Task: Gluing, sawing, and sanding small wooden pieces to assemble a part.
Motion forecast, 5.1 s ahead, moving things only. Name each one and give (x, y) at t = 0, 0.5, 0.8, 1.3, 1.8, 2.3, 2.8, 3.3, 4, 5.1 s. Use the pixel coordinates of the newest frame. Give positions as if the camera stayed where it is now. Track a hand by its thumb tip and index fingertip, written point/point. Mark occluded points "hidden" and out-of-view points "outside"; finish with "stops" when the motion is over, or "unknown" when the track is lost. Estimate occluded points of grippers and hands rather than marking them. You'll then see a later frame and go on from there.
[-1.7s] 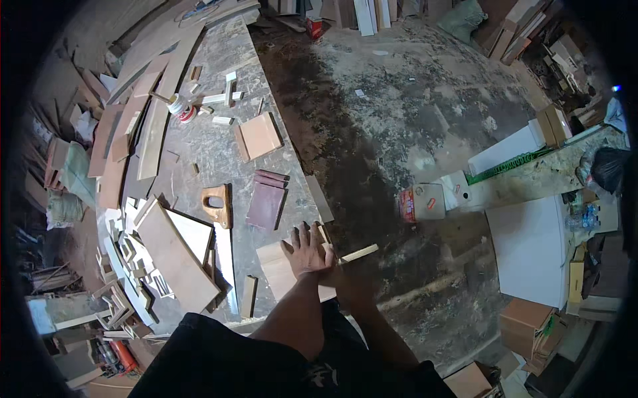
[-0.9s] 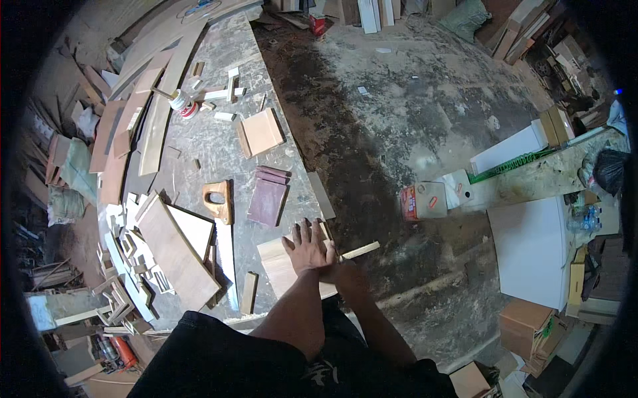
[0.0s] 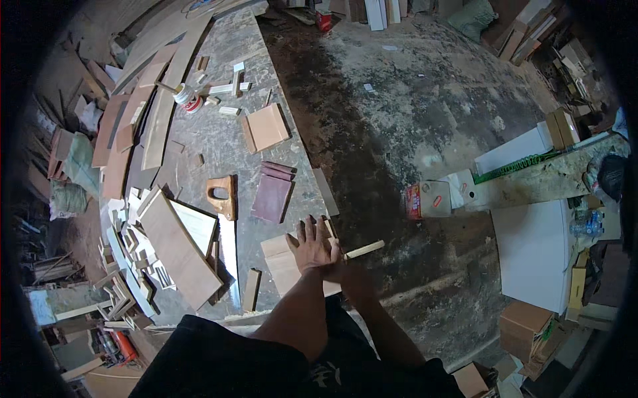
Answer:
narrow saw with black handle: (337, 237) (328, 248) (332, 239) (331, 246) (332, 234) (333, 248) (332, 243) (332, 238) (344, 223) (332, 212)
thin pale wooden strip: (361, 251) (348, 250) (356, 249) (353, 251) (359, 250) (353, 250) (355, 250) (356, 250) (338, 253) (324, 242)
left hand: (335, 242)/(318, 217) (321, 244)/(303, 219) (329, 241)/(312, 217) (327, 243)/(309, 220) (332, 241)/(315, 217) (327, 243)/(311, 219) unknown
right hand: (342, 277)/(345, 278) (341, 283)/(345, 285) (341, 280)/(345, 277) (340, 282)/(341, 287) (342, 278)/(345, 280) (340, 283)/(343, 286) (339, 279)/(341, 279) (339, 280)/(344, 282) (340, 255)/(344, 251) (340, 235)/(342, 221)

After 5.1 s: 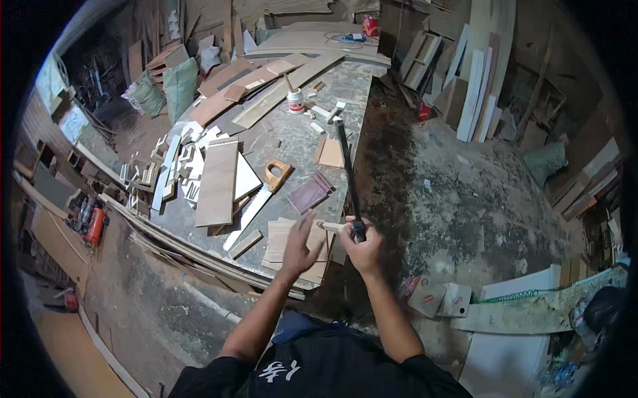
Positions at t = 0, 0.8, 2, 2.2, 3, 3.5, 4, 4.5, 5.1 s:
narrow saw with black handle: (351, 184) (264, 196) (295, 207) (289, 208) (281, 204) stops
thin pale wooden strip: (331, 227) (261, 244) (283, 259) (280, 267) (269, 269) (274, 248) (281, 238) (300, 246) (302, 252)
maroon sandpaper sheet: (312, 191) (312, 191) (312, 191) (312, 191) (316, 196) (298, 188) (276, 218) (298, 234) (307, 237)
left hand: (324, 240)/(313, 212) (267, 254)/(256, 237) (274, 258)/(266, 253) (270, 263)/(260, 259) (257, 260)/(248, 262) (261, 243)/(260, 239) (267, 236)/(268, 230) (291, 242)/(291, 239) (290, 244)/(294, 240)
right hand: (344, 229)/(351, 221) (297, 247)/(298, 240) (330, 219)/(327, 212) (323, 217)/(319, 212) (327, 189)/(331, 178) (306, 181)/(301, 172) (278, 222)/(273, 219) (296, 234)/(297, 231) (309, 237)/(307, 231)

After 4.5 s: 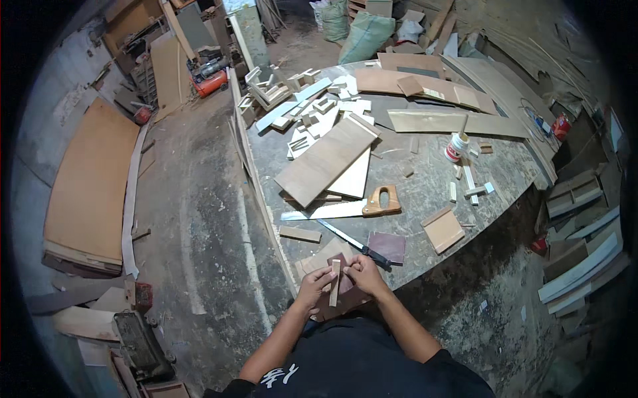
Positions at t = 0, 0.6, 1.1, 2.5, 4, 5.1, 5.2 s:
thin pale wooden strip: (335, 283) (332, 286) (332, 293) (345, 272) (351, 286) (348, 285) (346, 268)
left hand: (331, 274)/(336, 269) (330, 273)/(338, 270) (331, 282)/(329, 281) (338, 274)/(338, 269) (342, 287)/(336, 271) stops
right hand: (343, 270)/(346, 268) (351, 279)/(355, 273) (346, 280)/(349, 265) (346, 279)/(348, 276) (350, 290)/(356, 286) (348, 290)/(353, 288) (344, 270)/(350, 271)

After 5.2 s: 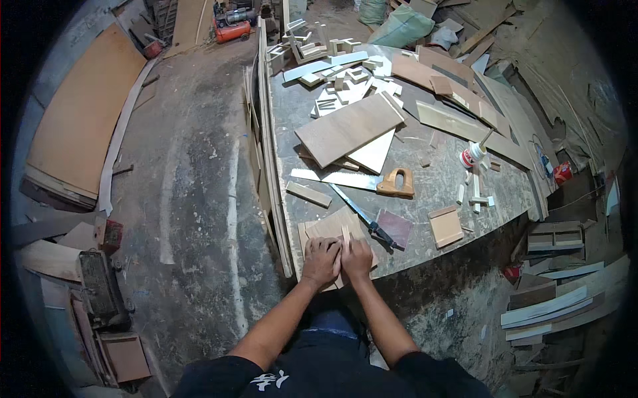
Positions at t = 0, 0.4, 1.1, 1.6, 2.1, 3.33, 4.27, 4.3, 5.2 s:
thin pale wooden strip: (346, 241) (348, 266) (346, 223) (347, 224) (345, 220) (349, 261) (350, 255) (349, 247) (347, 257)
right hand: (344, 244)/(350, 245) (347, 271)/(353, 272) (344, 224)/(349, 228) (346, 231)/(351, 235) (344, 222)/(350, 227) (349, 260)/(354, 262) (348, 257)/(352, 256) (347, 251)/(352, 251) (346, 262)/(352, 263)

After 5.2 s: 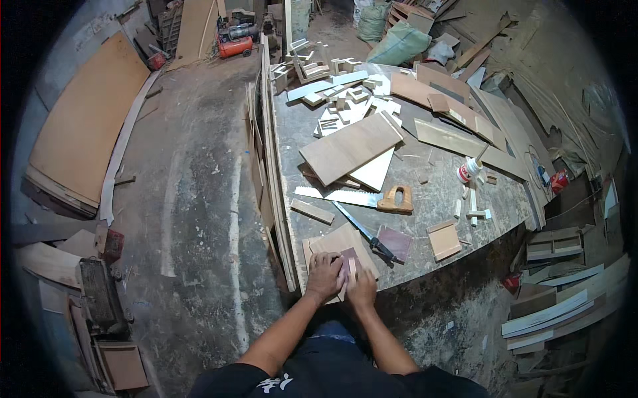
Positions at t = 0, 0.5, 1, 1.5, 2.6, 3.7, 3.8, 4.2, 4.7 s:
thin pale wooden strip: (352, 271) (353, 242) (350, 260) (352, 251) (352, 239) (353, 216) (349, 225) (371, 248) (370, 255)
right hand: (350, 276)/(356, 276) (348, 243)/(352, 233) (350, 260)/(354, 246) (349, 254)/(353, 240) (351, 242)/(355, 230) (352, 217)/(358, 201) (353, 209)/(364, 194) (376, 236)/(368, 228) (368, 250)/(368, 236)

